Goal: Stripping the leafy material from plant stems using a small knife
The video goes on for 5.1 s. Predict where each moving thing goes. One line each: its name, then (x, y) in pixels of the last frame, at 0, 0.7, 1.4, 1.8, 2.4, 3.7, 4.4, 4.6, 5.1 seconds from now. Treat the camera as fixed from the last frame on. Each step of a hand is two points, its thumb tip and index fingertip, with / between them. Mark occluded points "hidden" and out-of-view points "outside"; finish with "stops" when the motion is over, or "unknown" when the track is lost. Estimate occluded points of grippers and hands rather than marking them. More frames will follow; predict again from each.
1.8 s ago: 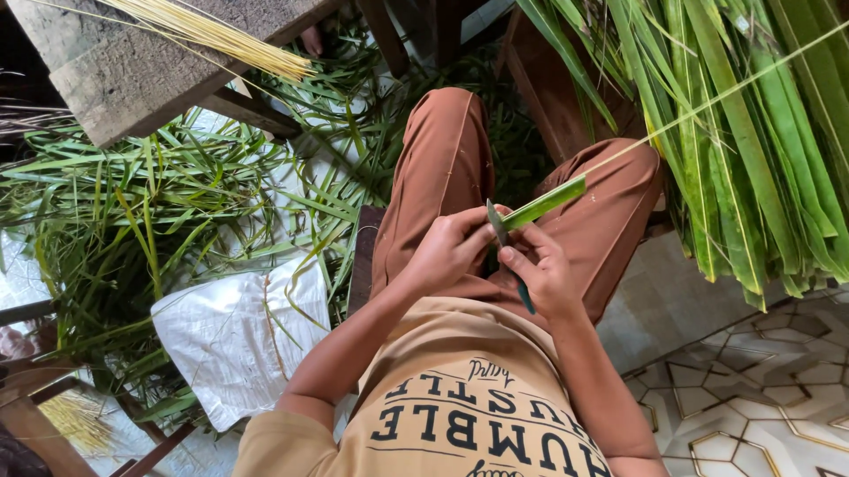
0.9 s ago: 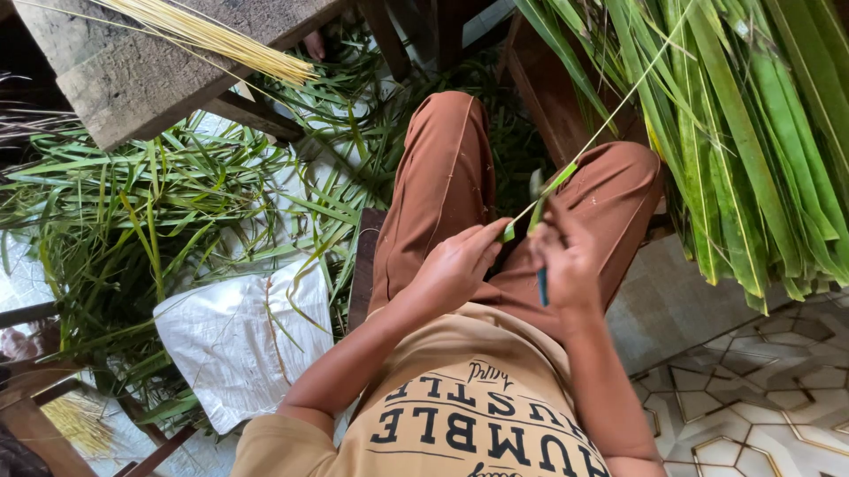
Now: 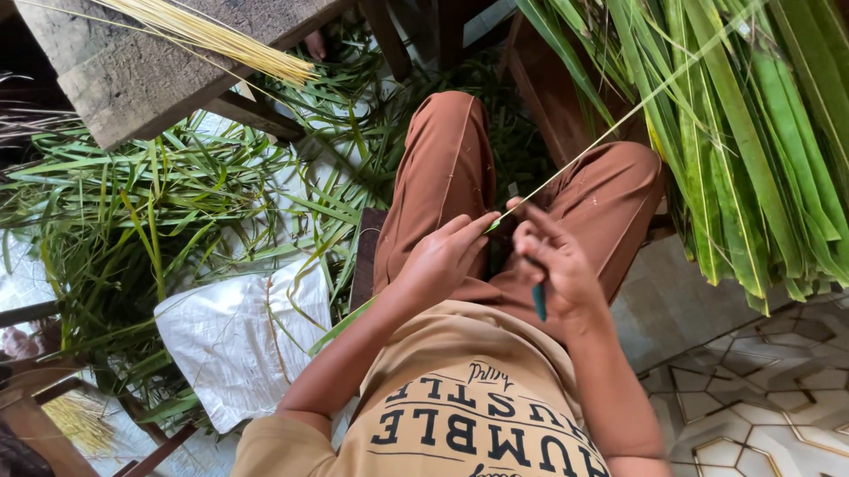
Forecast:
small blue-handled knife: (528, 254) (535, 253) (534, 254) (512, 269) (527, 270) (545, 255) (511, 263) (515, 265) (521, 251)
palm leaflet with thin midrib: (600, 139) (600, 143) (600, 145) (615, 146) (613, 145) (577, 138) (624, 153) (606, 152) (599, 140)
left hand: (486, 241)/(497, 214) (486, 242)/(494, 241) (480, 241)/(488, 231) (475, 239)/(483, 227) (472, 240)/(480, 228) (469, 233)/(475, 233) (498, 231)/(499, 246) (495, 235)/(494, 252) (490, 244)/(505, 211)
right hand: (524, 241)/(518, 201) (530, 241)/(527, 200) (531, 240)/(524, 199) (507, 256)/(502, 214) (522, 247)/(516, 213) (547, 231)/(559, 192) (505, 259)/(501, 228) (505, 262)/(501, 227) (515, 243)/(521, 209)

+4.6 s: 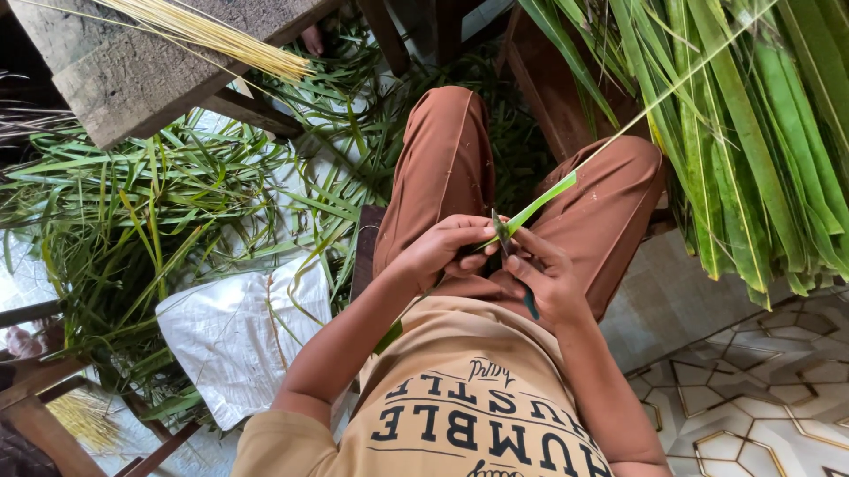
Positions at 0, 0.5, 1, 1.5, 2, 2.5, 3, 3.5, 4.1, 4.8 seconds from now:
small blue-handled knife: (513, 261) (520, 246) (561, 210) (514, 249) (564, 216) (529, 251) (516, 259) (566, 222) (576, 222) (572, 228)
palm leaflet with thin midrib: (605, 146) (598, 134) (585, 138) (576, 128) (592, 137) (597, 136) (602, 133) (597, 140) stops
left hand: (494, 231)/(492, 248) (488, 240)/(504, 206) (468, 250)/(485, 218) (489, 227)/(494, 224) (469, 244)/(480, 251) (470, 242)/(478, 253) (470, 246)/(488, 222) (458, 247)/(477, 225) (450, 250)/(467, 232) (455, 247)/(462, 260)
right hand: (503, 258)/(499, 223) (514, 239)/(520, 204) (561, 192)/(565, 152) (508, 239)/(513, 198) (563, 201)/(562, 155) (525, 242)/(519, 198) (511, 250)/(509, 208) (566, 206)/(561, 158) (577, 203)/(572, 155) (569, 208)/(566, 156)

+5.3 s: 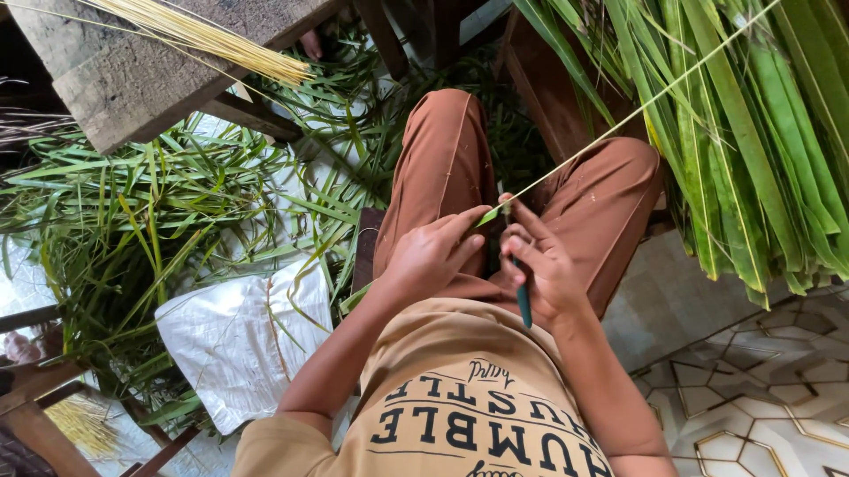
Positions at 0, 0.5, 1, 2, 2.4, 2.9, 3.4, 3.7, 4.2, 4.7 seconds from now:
small blue-handled knife: (515, 256) (518, 261) (509, 258) (535, 226) (557, 209) (528, 244) (539, 247) (527, 253) (519, 257) (566, 219)
palm leaflet with thin midrib: (608, 135) (582, 130) (621, 151) (572, 136) (569, 128) (568, 137) (550, 130) (573, 142) (586, 137) (593, 142)
left hand: (479, 238)/(487, 206) (472, 228)/(477, 224) (485, 229)/(488, 242) (488, 235)/(500, 208) (479, 243)/(481, 205) (482, 237)/(498, 227) (465, 238)/(483, 235) (473, 238)/(482, 254) (466, 243)/(481, 219) (459, 249)/(472, 231)
right hand: (512, 241)/(510, 197) (513, 245)/(517, 200) (504, 252)/(501, 232) (532, 213)/(539, 176) (553, 191)/(570, 144) (524, 228)/(518, 188) (528, 224)/(525, 179) (521, 238)/(509, 198) (510, 240)/(502, 198) (568, 201)/(557, 160)

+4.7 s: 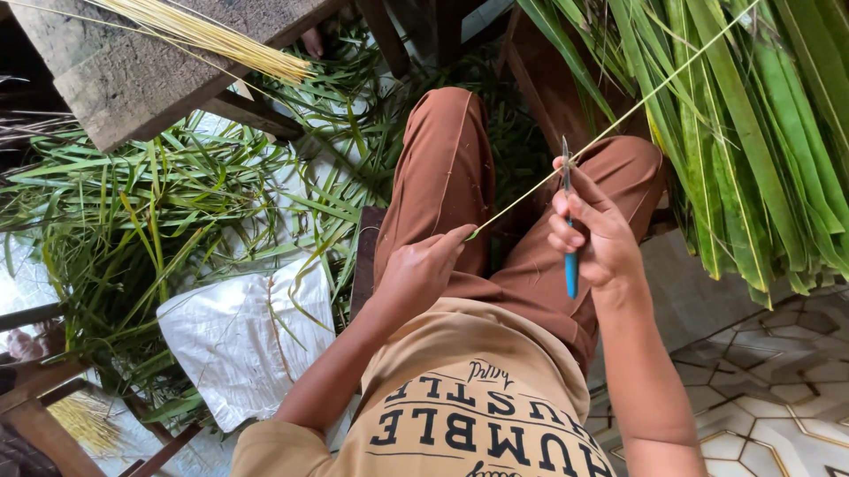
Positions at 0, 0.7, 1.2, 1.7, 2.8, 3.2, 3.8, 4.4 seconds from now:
small blue-handled knife: (568, 219) (581, 216) (555, 230) (518, 267) (530, 262) (529, 254) (512, 257) (516, 260)
palm leaflet with thin midrib: (594, 140) (593, 140) (595, 140) (585, 138) (585, 132) (606, 140) (611, 136) (614, 143)
left hand: (460, 248)/(473, 230) (462, 245)/(469, 259) (461, 247)/(482, 230) (466, 243)/(483, 240) (487, 245)/(483, 230) (487, 241)/(493, 229) (499, 226)/(513, 226) (493, 227)/(495, 245)
right hand: (569, 200)/(558, 159) (584, 197)/(579, 151) (554, 214)/(544, 171) (511, 252)/(498, 214) (525, 241)/(520, 198) (525, 240)/(522, 198) (503, 252)/(500, 216) (508, 255)/(506, 217)

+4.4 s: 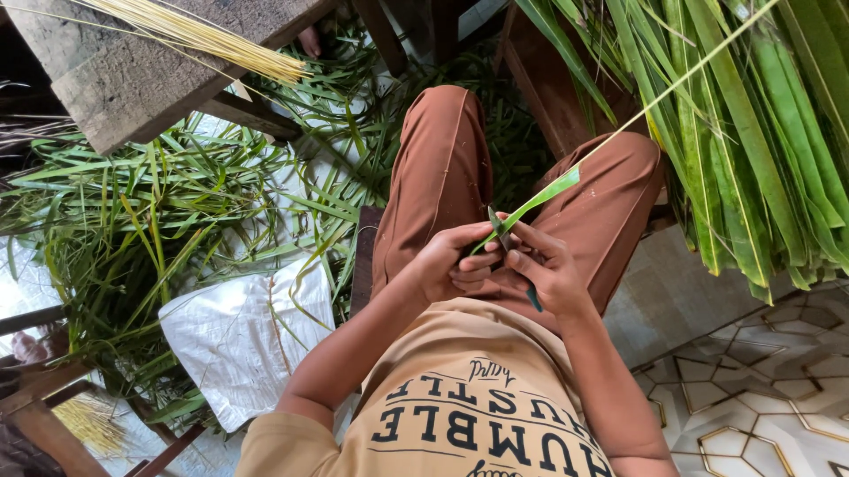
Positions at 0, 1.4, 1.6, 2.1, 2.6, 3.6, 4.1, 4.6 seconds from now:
small blue-handled knife: (513, 258) (509, 254) (528, 248) (527, 252) (546, 232) (550, 235) (517, 263) (560, 218)
palm leaflet with thin midrib: (610, 139) (572, 134) (583, 134) (593, 132) (585, 133) stops
left hand: (491, 225)/(492, 244) (486, 228)/(493, 233) (482, 235)/(488, 246) (467, 240)/(473, 230) (459, 245)/(468, 230) (461, 239)/(465, 256) (464, 235)/(463, 259) (452, 236)/(448, 259)
right hand: (506, 254)/(503, 215) (502, 244)/(499, 206) (522, 232)/(515, 193) (517, 233)/(516, 193) (545, 215)/(534, 173) (549, 220)/(535, 176) (509, 248)/(499, 206) (561, 203)/(548, 160)

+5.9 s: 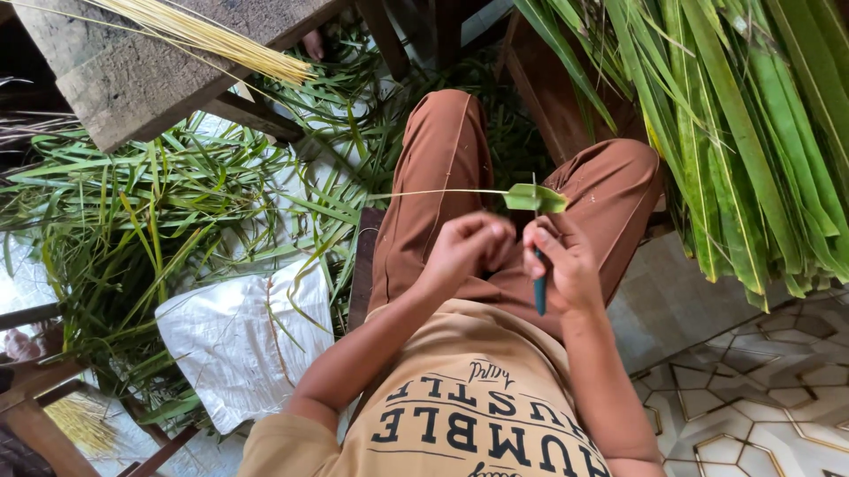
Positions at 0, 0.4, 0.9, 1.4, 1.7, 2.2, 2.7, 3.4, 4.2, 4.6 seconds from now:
small blue-handled knife: (539, 245) (559, 241) (528, 235) (540, 203) (540, 211) (541, 217) (508, 230) (526, 212) (501, 244) (538, 218)
palm leaflet with thin midrib: (458, 191) (521, 203) (528, 203) (506, 220) (488, 208) (454, 181) (502, 193) (493, 213) (501, 194) (497, 213)
left hand: (509, 230)/(511, 233) (494, 213)/(516, 196) (505, 225)/(518, 207) (487, 239)/(500, 223) (468, 231)/(482, 214) (437, 197)/(447, 183) (482, 213)/(491, 201) (474, 232)/(484, 222) (479, 214)/(489, 207) (478, 231)/(486, 222)
right hand: (538, 234)/(536, 204) (560, 227)/(559, 194) (527, 237)/(566, 184) (543, 203)/(549, 160) (534, 192)/(529, 156) (541, 193)/(530, 185) (504, 220)/(537, 173) (520, 197)/(533, 157) (494, 231)/(498, 198) (533, 200)/(537, 165)

